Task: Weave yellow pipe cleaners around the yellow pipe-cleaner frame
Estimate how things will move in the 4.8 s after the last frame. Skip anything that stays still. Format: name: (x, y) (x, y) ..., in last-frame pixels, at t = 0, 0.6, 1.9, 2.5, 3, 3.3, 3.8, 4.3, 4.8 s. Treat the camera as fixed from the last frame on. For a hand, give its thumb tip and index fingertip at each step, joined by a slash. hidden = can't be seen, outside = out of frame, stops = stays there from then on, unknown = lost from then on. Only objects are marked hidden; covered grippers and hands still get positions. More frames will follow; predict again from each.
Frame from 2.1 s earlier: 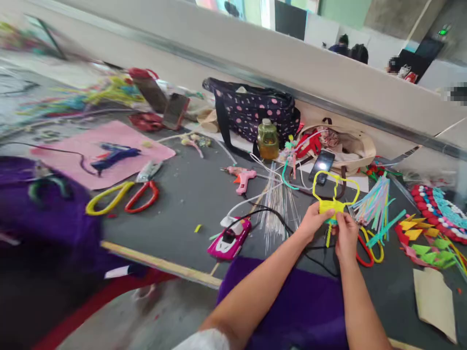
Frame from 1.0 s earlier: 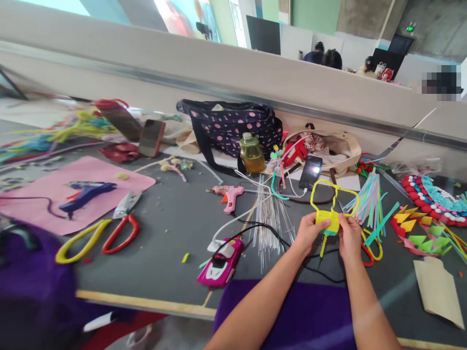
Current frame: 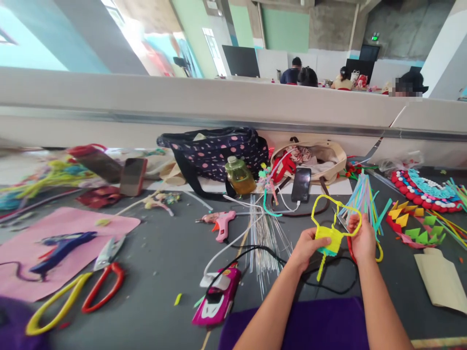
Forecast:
yellow pipe-cleaner frame with woven yellow and teal section: (331, 230) (334, 236) (324, 215) (324, 215) (323, 215) (322, 213) (319, 211) (312, 215) (314, 216)
left hand: (333, 240)/(333, 235) (335, 247)/(335, 244) (318, 223)/(322, 224) (317, 223)/(320, 225) (317, 224)/(319, 224) (316, 224)/(317, 224) stops
right hand: (364, 214)/(354, 218) (363, 213)/(358, 222) (329, 227)/(331, 230) (328, 227)/(329, 230) (327, 229)/(330, 236) (326, 229)/(326, 233) (319, 236)/(319, 240) (318, 236)/(318, 238) (355, 217)/(356, 217)

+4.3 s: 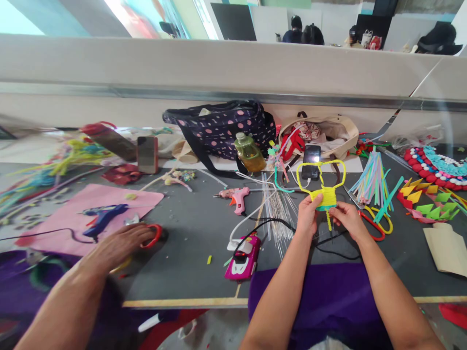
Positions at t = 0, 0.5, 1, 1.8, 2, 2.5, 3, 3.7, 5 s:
left hand: (324, 195)/(324, 194) (325, 196)/(325, 196) (322, 195)/(322, 195) (315, 192)/(321, 193) stops
right hand: (329, 209)/(328, 211) (366, 192)/(366, 193) (395, 191)/(392, 193) (391, 195)/(390, 194) (387, 194)/(385, 194) (389, 200)/(387, 197) stops

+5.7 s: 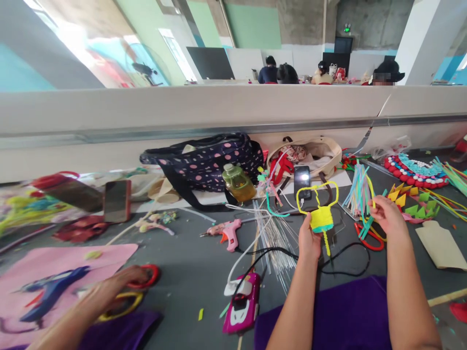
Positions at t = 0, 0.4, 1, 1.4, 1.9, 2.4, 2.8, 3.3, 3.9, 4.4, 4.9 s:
long yellow pipe cleaner: (371, 190) (382, 187) (365, 184) (367, 185) (363, 192) (359, 193) (362, 197) (357, 193) (364, 198) (356, 192) (353, 191)
left hand: (310, 214)/(315, 213) (313, 214)/(318, 213) (315, 216)/(320, 216) (317, 208)/(320, 209) (321, 209)/(322, 207) (317, 205)/(321, 208) (323, 210)/(322, 207) (323, 210)/(321, 209) (322, 210)/(319, 206) (319, 209)/(319, 209) (318, 209)/(315, 214)
right hand: (372, 199)/(373, 202) (369, 202)/(369, 199) (367, 202)/(369, 204) (355, 200)/(356, 201) (333, 200)/(336, 202) (335, 199)/(337, 201) (339, 197)/(339, 199) (332, 201)/(332, 202) (328, 204)/(326, 204) (331, 201)/(331, 202) (347, 195)/(350, 198)

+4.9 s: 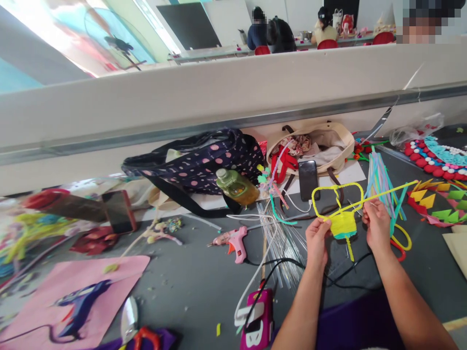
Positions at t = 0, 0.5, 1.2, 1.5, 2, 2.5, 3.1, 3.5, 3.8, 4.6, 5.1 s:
long yellow pipe cleaner: (374, 198) (380, 203) (380, 207) (380, 207) (380, 202) (381, 207) (375, 208) (383, 207) (380, 213) (376, 215) (391, 215)
right hand: (366, 203)/(368, 204) (359, 206)/(358, 208) (353, 211)/(352, 211) (354, 209)/(352, 208) (363, 205)/(364, 200) (358, 208)/(360, 210) (356, 210)/(355, 210) (354, 212)/(354, 209) (352, 213)/(352, 210) stops

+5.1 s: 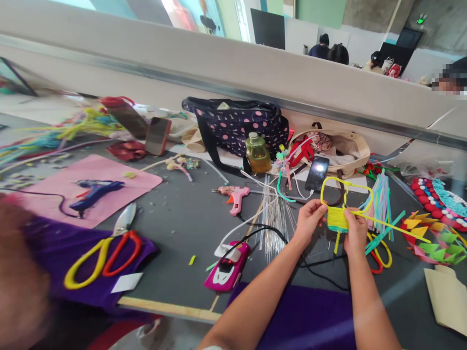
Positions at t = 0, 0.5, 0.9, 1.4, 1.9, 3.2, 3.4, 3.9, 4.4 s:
yellow pipe-cleaner frame with woven yellow and teal section: (342, 207) (342, 208) (343, 208) (344, 208) (344, 208) (342, 208) (340, 211) (335, 213) (331, 211)
long yellow pipe cleaner: (381, 223) (371, 211) (378, 212) (380, 218) (374, 213) (376, 212) (376, 212) (376, 212) (381, 212)
left hand: (329, 206)/(327, 207) (328, 207)/(326, 209) (331, 209)/(328, 210) (331, 210)/(328, 210) (327, 204)/(329, 207) (328, 204)/(330, 207) (328, 205)/(330, 209) (325, 203)/(331, 207) (335, 218)/(334, 210)
right hand: (345, 210)/(346, 211) (350, 210)/(350, 210) (355, 209)/(356, 210) (364, 209)/(362, 211) (357, 210)/(358, 213) (358, 210)/(359, 211) (358, 210)/(360, 211) (358, 209)/(361, 211) (362, 210)/(364, 211)

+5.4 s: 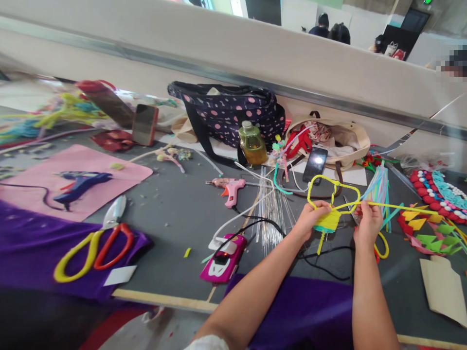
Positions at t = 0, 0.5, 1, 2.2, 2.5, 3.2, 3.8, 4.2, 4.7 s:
left hand: (333, 210)/(332, 210) (333, 207)/(332, 210) (334, 210)/(332, 213) (337, 214)/(336, 218) (338, 214)/(336, 219) (337, 215)/(336, 218) (337, 215)/(334, 217) stops

